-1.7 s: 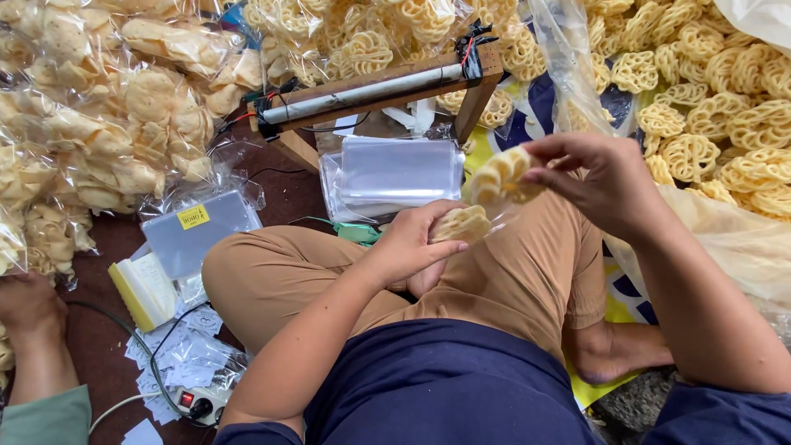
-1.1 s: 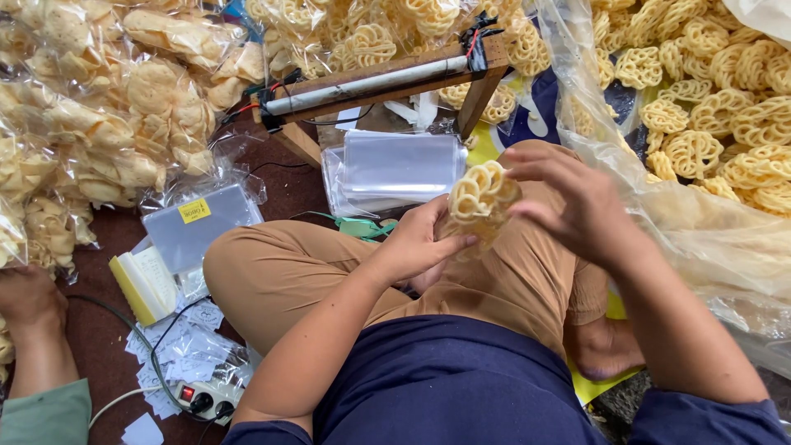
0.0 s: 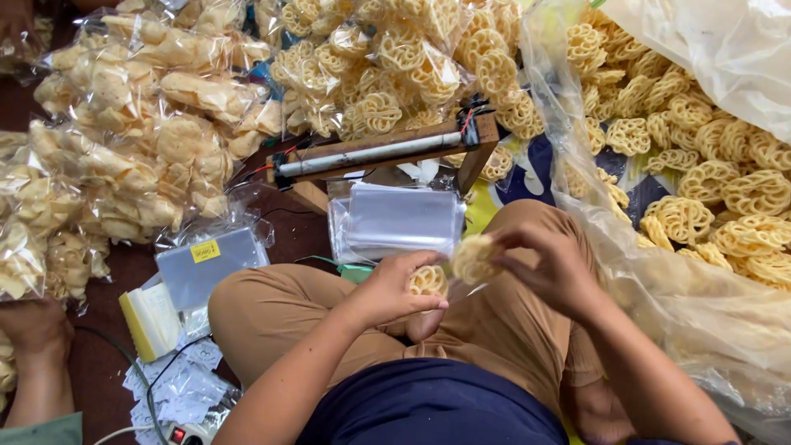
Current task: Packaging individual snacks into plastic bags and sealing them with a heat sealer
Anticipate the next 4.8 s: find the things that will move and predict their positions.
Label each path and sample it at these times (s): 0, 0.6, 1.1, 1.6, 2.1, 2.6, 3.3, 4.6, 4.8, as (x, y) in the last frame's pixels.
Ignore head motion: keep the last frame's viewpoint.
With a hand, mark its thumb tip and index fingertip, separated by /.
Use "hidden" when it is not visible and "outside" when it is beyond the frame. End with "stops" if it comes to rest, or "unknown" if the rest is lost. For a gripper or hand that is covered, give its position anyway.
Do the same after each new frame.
clear plastic snack bag: (430, 287) (382, 300) (378, 276) (398, 285) (397, 256) (404, 209) (411, 214) hidden hidden
yellow lattice crackers: (476, 258) (381, 297) (374, 257) (398, 283) (396, 254) (405, 199) (410, 192) hidden hidden
left hand: (442, 308)/(445, 257) (400, 309)/(395, 281) (386, 261)/(381, 229) (372, 267)/(365, 251) (360, 243)/(361, 227) (372, 185)/(374, 190) (370, 175)/(369, 182) (399, 257)/(399, 246) (399, 263)/(398, 249)
right hand: (489, 258)/(489, 237) (388, 296)/(396, 298) (428, 215)/(410, 197) (426, 246)/(427, 246) (440, 224)/(428, 202) (441, 161)/(441, 168) (440, 155)/(447, 159) (422, 256)/(420, 235) (429, 242)/(431, 249)

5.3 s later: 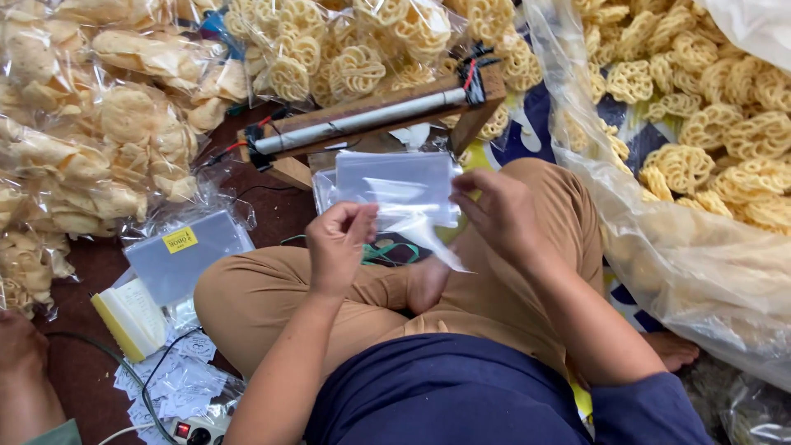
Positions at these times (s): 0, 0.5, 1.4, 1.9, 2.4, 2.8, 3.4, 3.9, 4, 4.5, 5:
clear plastic snack bag: (410, 220) (420, 215) (454, 232) (470, 269) (466, 276) (455, 247) (445, 259) (465, 299) (463, 294) (442, 257) (441, 246)
yellow lattice crackers: hidden hidden (501, 223) (471, 269) (467, 272) (456, 242) (436, 260) (439, 268) (440, 269) (444, 277) hidden
yellow lattice crackers: hidden hidden hidden hidden hidden (692, 133) (470, 239) (466, 292) (465, 285) (440, 242) (437, 244)
left hand: (376, 208)/(377, 215) (387, 217)/(384, 205) (440, 208)/(445, 202) (467, 294)/(476, 269) (479, 281)/(477, 261) (464, 252)/(458, 227) (457, 275)/(447, 240) (486, 317)/(476, 265) (482, 299)/(475, 254) (449, 244)/(447, 213) (455, 272)/(445, 215)
right hand: (453, 196)/(454, 185) (615, 143)/(604, 137) (514, 240)/(539, 206) (491, 244)/(485, 239) (500, 233)/(500, 224) (685, 144)/(711, 130) (487, 232)/(486, 221) (485, 255)/(492, 255) (511, 223)/(513, 224) (612, 107)/(622, 73) (565, 156)/(586, 140)

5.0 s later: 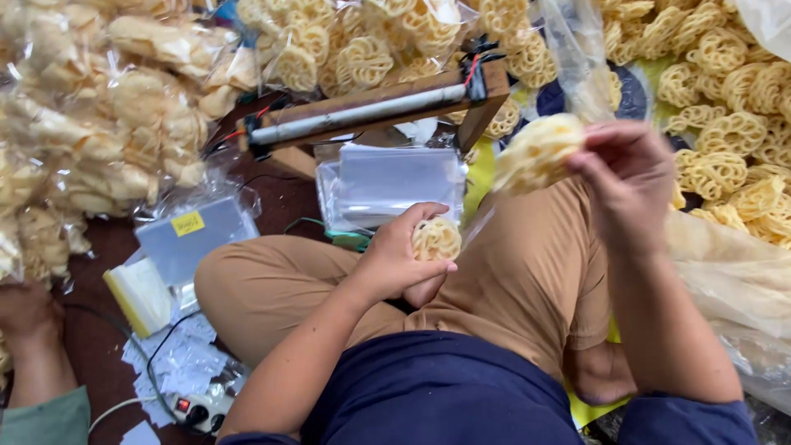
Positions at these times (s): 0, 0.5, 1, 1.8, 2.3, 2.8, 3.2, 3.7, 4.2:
clear plastic snack bag: (439, 244) (378, 266) (351, 285) (386, 276) (382, 228) (396, 182) (401, 183) (391, 189) (360, 271)
yellow lattice crackers: (540, 153) (379, 259) (350, 285) (385, 274) (382, 229) (394, 171) (400, 168) (392, 180) (359, 264)
left hand: (452, 270)/(445, 212) (398, 294)/(375, 239) (374, 287)/(368, 266) (330, 251)/(331, 228) (354, 230)/(342, 209) (349, 142)/(353, 146) (357, 141)/(357, 146) (349, 161)/(352, 170) (303, 257)/(309, 253)
right hand: (571, 157)/(594, 141) (395, 265)/(400, 261) (366, 286)/(369, 285) (426, 226)/(414, 228) (422, 206)/(405, 196) (430, 118)/(435, 127) (435, 117)/(442, 121) (461, 125)/(460, 134) (372, 309)/(357, 238)

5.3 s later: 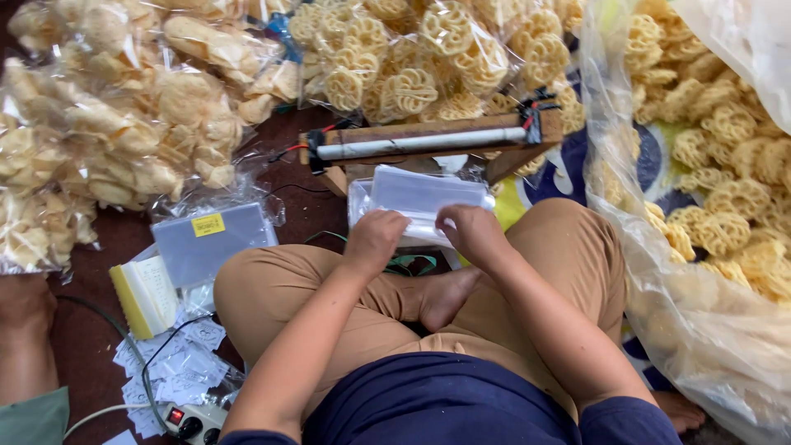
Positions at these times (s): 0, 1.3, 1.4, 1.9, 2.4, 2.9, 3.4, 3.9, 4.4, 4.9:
clear plastic snack bag: (423, 225) (467, 243) (477, 251) (470, 268) (427, 259) (445, 289) (463, 294) (472, 289) (482, 264) (413, 272)
yellow lattice crackers: hidden hidden (718, 165) (484, 265) (463, 255) (455, 266) (465, 284) (472, 285) (481, 260) (404, 273)
yellow lattice crackers: hidden hidden hidden hidden hidden hidden hidden hidden (659, 185) (441, 255)
left hand: (407, 227)/(404, 230) (441, 236)/(445, 235) (451, 235)/(465, 240) (457, 247)/(457, 239) (399, 246)/(410, 228) (437, 290)/(389, 207) (461, 310)/(456, 275) (475, 277)/(476, 257) (499, 272)/(489, 231) (424, 291)/(418, 238)
right hand: (442, 229)/(440, 225) (722, 191)/(742, 161) (716, 180)/(735, 162) (501, 298)/(492, 267) (481, 266)/(489, 249) (471, 267)/(474, 258) (481, 285)/(485, 269) (680, 193)/(684, 179) (673, 198)/(691, 185) (461, 253)/(471, 238)

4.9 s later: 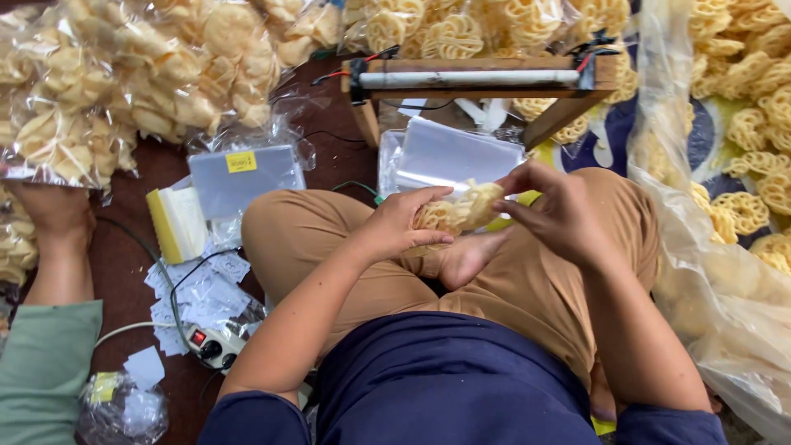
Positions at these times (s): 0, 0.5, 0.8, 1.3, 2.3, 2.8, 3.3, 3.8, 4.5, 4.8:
clear plastic snack bag: (442, 222) (431, 227) (436, 225) (432, 232) (477, 195) (482, 175) (481, 175) (481, 175) (447, 216) (469, 211)
yellow lattice crackers: (475, 205) (431, 203) (428, 213) (425, 229) (473, 192) (481, 159) (487, 138) (486, 138) (450, 203) (466, 188)
left hand: (451, 241)/(451, 189) (439, 242)/(430, 193) (441, 249)/(436, 196) (443, 245)/(439, 210) (437, 177)/(439, 170) (453, 144)/(448, 143) (450, 105)/(447, 114) (448, 107)/(446, 115) (413, 179)/(415, 177) (371, 183)/(385, 178)
right hand: (495, 204)/(508, 189) (434, 219)/(452, 201) (433, 219)/(443, 219) (437, 239)/(448, 234) (532, 174)/(523, 172) (530, 124)/(531, 134) (530, 99)/(537, 106) (532, 100)/(538, 106) (523, 168)/(517, 167) (476, 227)/(473, 195)

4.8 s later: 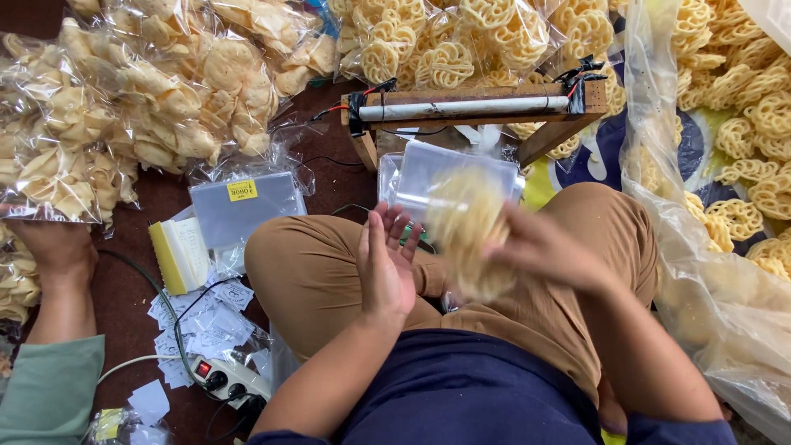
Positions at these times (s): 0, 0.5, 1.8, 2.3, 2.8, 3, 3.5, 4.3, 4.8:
clear plastic snack bag: (470, 232) (502, 0) hidden hidden hidden hidden hidden hidden hidden
clear plastic snack bag: hidden (444, 211) (488, 235) (481, 244) (503, 240) (490, 244) (480, 240) (463, 277) (478, 264)
yellow lattice crackers: hidden hidden hidden (724, 178) (511, 242) (501, 242) (482, 239) (463, 277) (478, 262)
yellow lattice crackers: hidden hidden hidden hidden hidden hidden (740, 242) (740, 242) (727, 228)
left hand: (373, 213)/(386, 206) (436, 212)/(430, 213) (493, 221)/(491, 231) (462, 211)/(474, 219) (493, 215)/(493, 209) (477, 220)/(483, 203) (461, 220)/(469, 214) (480, 292)/(478, 258) (499, 251)/(494, 227)
right hand: (479, 254)/(474, 222) (459, 226)/(457, 213) (620, 208)/(609, 195) (752, 192)/(741, 155) (515, 262)/(514, 228) (501, 258)/(502, 235) (482, 248)/(481, 226) (492, 245)/(498, 240) (726, 242)/(739, 220)

